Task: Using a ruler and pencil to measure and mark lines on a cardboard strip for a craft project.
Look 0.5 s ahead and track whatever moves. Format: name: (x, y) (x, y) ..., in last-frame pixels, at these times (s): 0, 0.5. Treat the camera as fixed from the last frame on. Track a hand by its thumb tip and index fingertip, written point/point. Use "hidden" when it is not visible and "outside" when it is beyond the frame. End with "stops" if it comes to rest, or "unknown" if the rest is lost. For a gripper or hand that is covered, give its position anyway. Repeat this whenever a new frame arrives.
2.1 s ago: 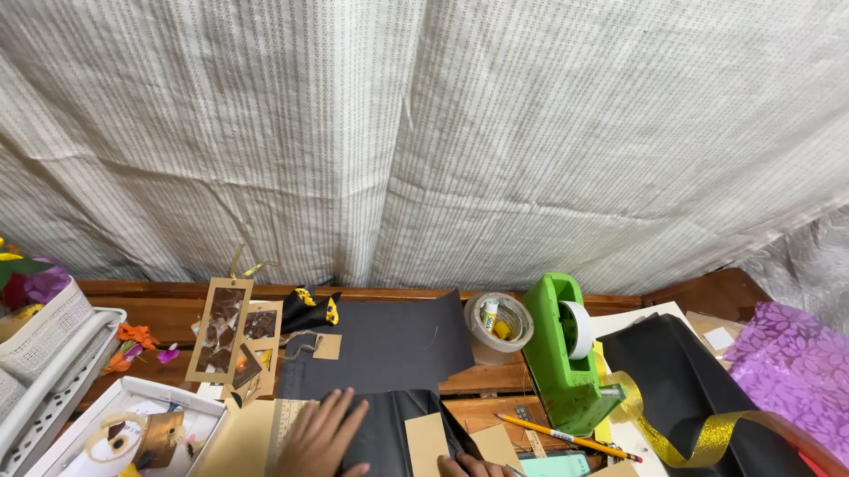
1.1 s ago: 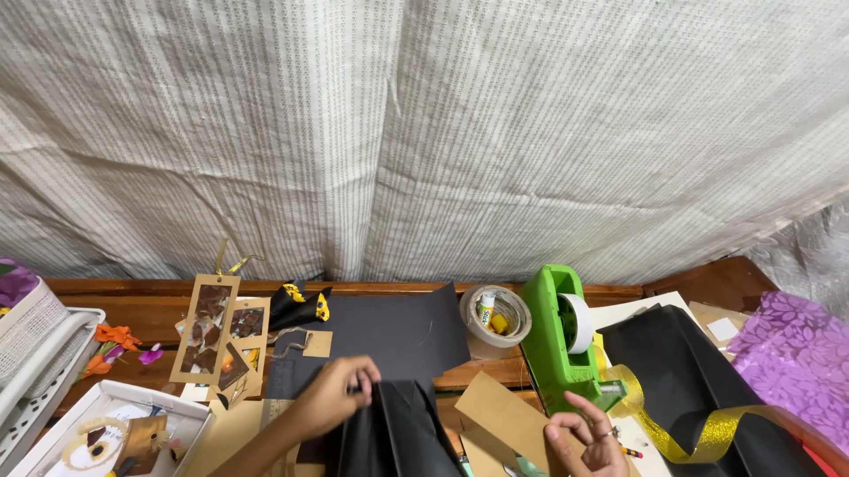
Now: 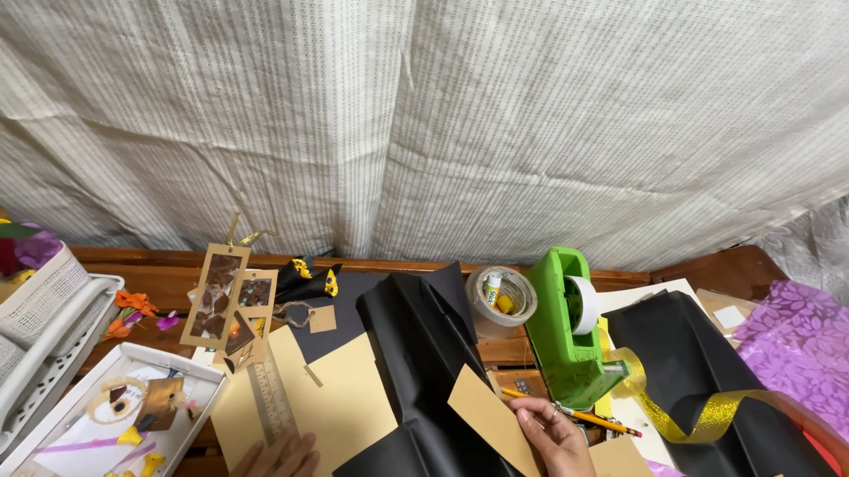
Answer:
brown cardboard strip: (494, 420) (539, 397)
large pale tan paper sheet: (312, 408) (281, 417)
left hand: outside/(317, 452) outside/(349, 457)
right hand: (520, 412)/(512, 402) (550, 397)/(541, 385)

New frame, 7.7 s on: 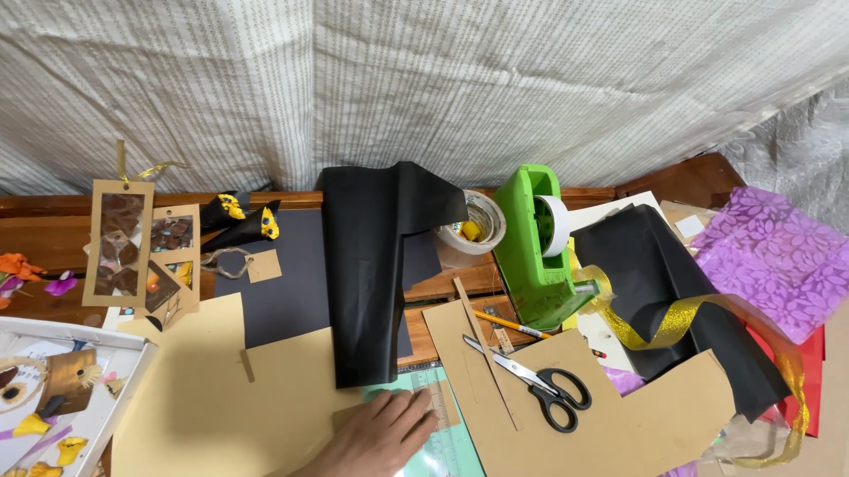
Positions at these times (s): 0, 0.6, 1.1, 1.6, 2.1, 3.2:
clear plastic ruler: (442, 427) (422, 423) (419, 409) (418, 407) (414, 401) (414, 409)
large brown cardboard sheet: (584, 417) (584, 417) (581, 395) (563, 392) (583, 404) (578, 407)
black-handled scissors: (537, 382) (537, 382) (537, 382) (532, 391) (526, 395) (526, 403)
left hand: (431, 468)/(432, 417) outside/(410, 413) (401, 470)/(414, 409) (401, 457)/(413, 405) (414, 455)/(411, 405) (401, 468)/(408, 409)

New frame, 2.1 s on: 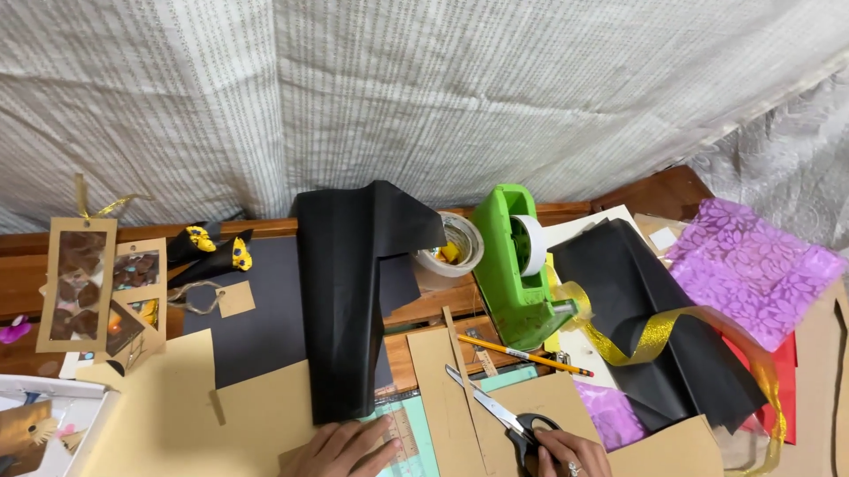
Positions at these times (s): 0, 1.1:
right hand: (542, 445)/(538, 427) (583, 457)/(568, 441)

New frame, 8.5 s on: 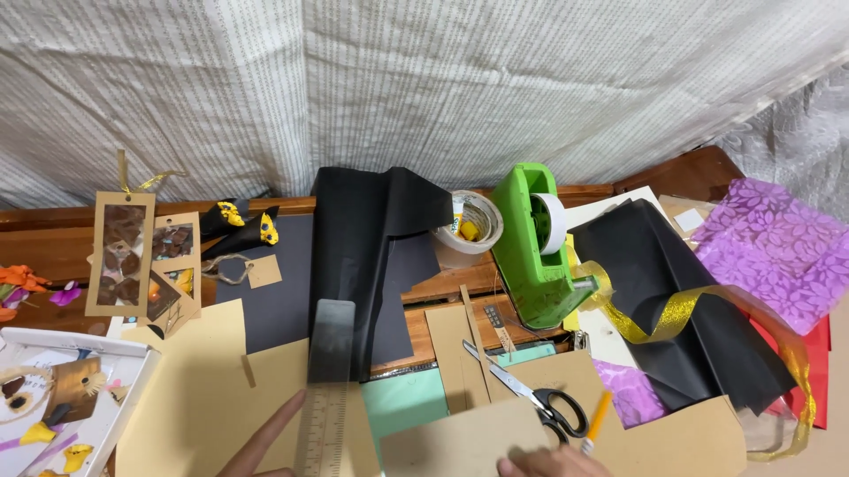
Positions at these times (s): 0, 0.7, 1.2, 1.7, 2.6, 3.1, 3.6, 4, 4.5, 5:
brown cardboard strip: (464, 441) (435, 393) (439, 399) (430, 401) (434, 400) (432, 399) (435, 399) (433, 399) (430, 399) (420, 403)
clear plastic ruler: (326, 391) (350, 413) (364, 413) (377, 414) (380, 421) (378, 420) (387, 420) stops
yellow pencil: (596, 424) (538, 419) (547, 409) (440, 397) (424, 403) (425, 400) (424, 401) (436, 399) (488, 404) (448, 394)
left hand: (296, 473)/(300, 394) outside/(340, 420) unknown
right hand: (479, 449)/(493, 452) (480, 415)/(482, 410) (561, 435)/(552, 418) (426, 446)/(426, 410) (427, 452)/(413, 425) (424, 454)/(412, 424) (426, 455)/(413, 425) (436, 440)/(416, 413) (498, 404)/(481, 406) (430, 372)/(416, 344)

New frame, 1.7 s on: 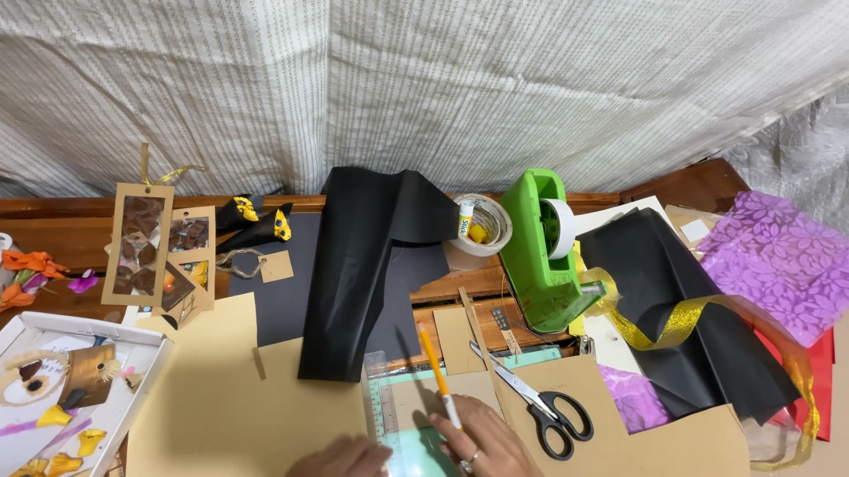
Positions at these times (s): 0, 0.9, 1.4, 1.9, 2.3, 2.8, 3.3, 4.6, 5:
yellow pencil: (446, 395) (429, 401) (430, 399) (429, 399) (442, 397) (494, 403) (454, 392) (440, 398) (443, 398)
left hand: (378, 458)/(382, 440) (378, 471)/(385, 408) (381, 474)/(384, 406) (389, 471)/(382, 396) (397, 465)/(391, 391) (394, 467)/(389, 392) (389, 467)/(384, 396) (388, 467)/(380, 390) (390, 464)/(380, 388)
right hand: (432, 443)/(432, 407) (431, 451)/(418, 422) (428, 452)/(417, 422) (430, 453)/(418, 423) (442, 437)/(422, 410) (504, 404)/(487, 405) (437, 370)/(424, 343) (419, 416)/(408, 397) (420, 419)/(412, 390)

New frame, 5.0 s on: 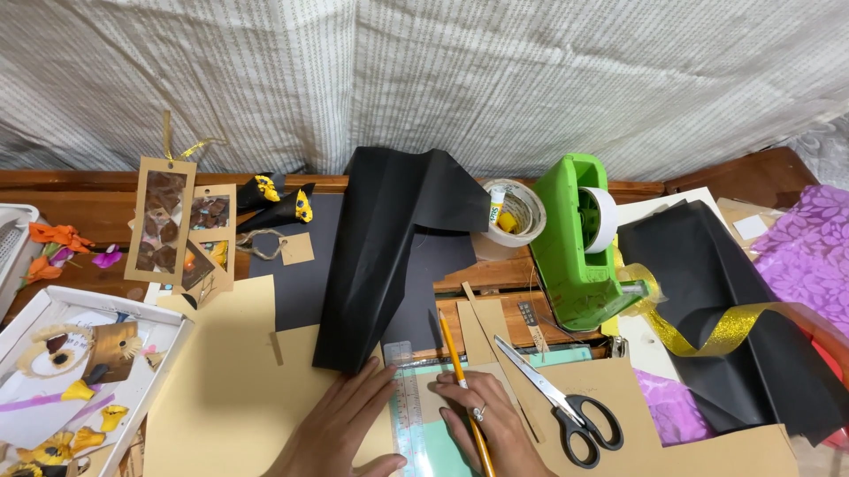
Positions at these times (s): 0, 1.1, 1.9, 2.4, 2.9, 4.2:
yellow pencil: (466, 395) (466, 394) (465, 397) (467, 397) (467, 397) (488, 411)
left hand: (407, 457)/(400, 379) (403, 456)/(405, 395) (395, 461)/(399, 397) (395, 460)/(399, 397) (395, 460)/(399, 395) (400, 458)/(407, 401)
right hand: (441, 415)/(433, 385) (441, 417)/(433, 385) (441, 416)/(431, 386) (442, 416)/(432, 387) (442, 416)/(432, 386) (480, 406)/(464, 379)

